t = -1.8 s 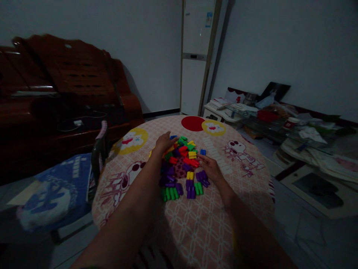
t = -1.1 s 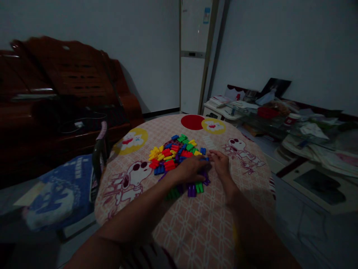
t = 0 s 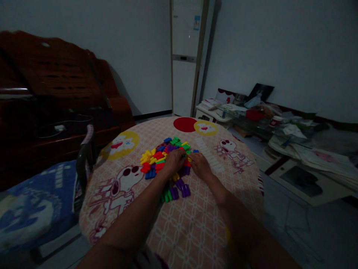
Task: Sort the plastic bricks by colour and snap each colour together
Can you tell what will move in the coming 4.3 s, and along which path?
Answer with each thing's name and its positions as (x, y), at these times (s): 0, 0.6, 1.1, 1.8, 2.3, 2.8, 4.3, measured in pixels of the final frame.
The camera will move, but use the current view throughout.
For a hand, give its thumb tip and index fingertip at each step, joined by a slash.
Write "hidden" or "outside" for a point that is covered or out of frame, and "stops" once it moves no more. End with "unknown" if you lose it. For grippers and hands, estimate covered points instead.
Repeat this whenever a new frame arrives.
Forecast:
yellow plastic brick: (189, 159) (205, 153) (210, 146) stops
yellow plastic brick: hidden hidden hidden hidden (181, 154) (181, 154) (208, 151)
left hand: (184, 158)/(187, 156) (182, 161)/(185, 160) (183, 162)/(186, 161) (159, 152)/(156, 153) (170, 149)/(170, 148) (175, 152)/(177, 149) (175, 151)/(176, 149)
right hand: (190, 162)/(186, 156) (205, 155)/(204, 153) (212, 147)/(213, 147) (217, 146)/(217, 142) (205, 145)/(203, 142) (189, 154)/(188, 151) (215, 145)/(212, 143)

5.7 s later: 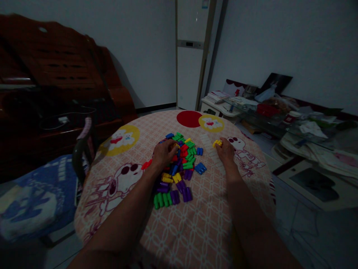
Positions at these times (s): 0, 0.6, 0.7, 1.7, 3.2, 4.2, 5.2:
yellow plastic brick: (178, 146) (182, 147) (183, 147) (216, 144) (216, 144) hidden hidden
yellow plastic brick: (189, 140) (189, 140) (189, 140) (189, 140) (199, 151) (215, 146) (215, 148)
yellow plastic brick: hidden hidden hidden (166, 149) (166, 149) (166, 149) (174, 148)
left hand: (177, 147)/(178, 144) (182, 145)/(181, 143) (182, 145)/(180, 144) (152, 141)/(151, 139) (190, 155)/(192, 152) (153, 144)/(155, 141) (174, 148)/(173, 146)
right hand: (217, 144)/(219, 139) (185, 150)/(185, 151) (184, 150)/(187, 149) (218, 146)/(218, 146) (196, 154)/(195, 152) (215, 147)/(216, 147) (186, 152)/(185, 145)

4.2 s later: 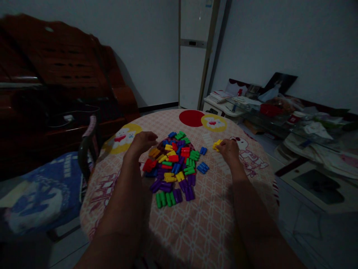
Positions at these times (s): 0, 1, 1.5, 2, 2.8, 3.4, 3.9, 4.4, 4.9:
yellow plastic brick: (168, 147) (177, 147) (191, 150) (217, 146) (215, 150) stops
yellow plastic brick: (169, 177) (169, 177) (169, 177) (169, 177) (169, 177) (164, 177) (169, 163) (165, 165) (165, 165)
left hand: (156, 143)/(158, 139) (176, 146)/(176, 145) (189, 144)/(186, 151) (172, 137)/(170, 139) (162, 148)/(163, 147) (164, 146)/(166, 144) (162, 154)/(168, 150) (166, 147)/(170, 146) (170, 149)/(172, 149)
right hand: (217, 146)/(218, 146) (188, 151)/(188, 144) (189, 151)/(190, 150) (219, 147)/(219, 147) (183, 169)/(181, 166) (170, 182)/(167, 178) (173, 165)/(176, 164) (182, 158)/(180, 154) (177, 161)/(179, 162)

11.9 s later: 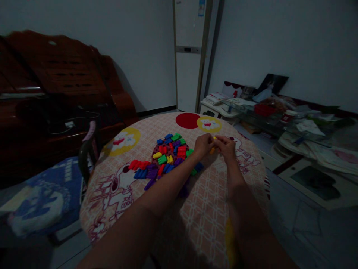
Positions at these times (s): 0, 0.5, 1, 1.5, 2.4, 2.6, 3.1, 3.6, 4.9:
yellow plastic brick: (214, 140) (218, 148) (216, 152) (218, 148) (219, 146) (220, 146) (218, 148) (218, 148) hidden
left hand: (213, 143)/(212, 142) (215, 148)/(218, 144) (186, 136)/(187, 134) (160, 123)/(161, 121) (160, 124)/(161, 123) (160, 124)/(161, 123) (155, 130)/(156, 129) (156, 159)/(157, 155) (223, 150)/(220, 148)
right hand: (214, 140)/(215, 138) (219, 146)/(219, 145) (217, 153)/(219, 153) (216, 151)/(222, 151) (217, 152)/(220, 150) (217, 150)/(221, 150) (216, 152)/(219, 152) (223, 152)/(222, 148) unknown

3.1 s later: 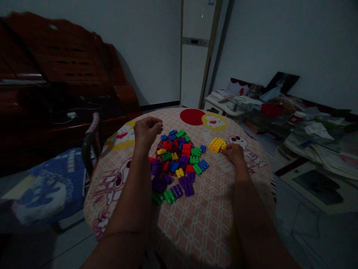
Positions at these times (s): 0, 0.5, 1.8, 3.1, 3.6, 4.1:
yellow plastic brick: (161, 152) (163, 151) hidden (222, 150) stops
yellow plastic brick: (175, 156) (175, 156) (175, 156) (175, 156) (176, 155) (207, 148)
left hand: (162, 125)/(162, 124) (160, 155)/(161, 151) (229, 149)/(226, 147) (172, 146)/(175, 145) (175, 158)/(176, 155) (206, 147)/(208, 145)
right hand: (221, 151)/(224, 151) (229, 151)/(228, 147) unknown

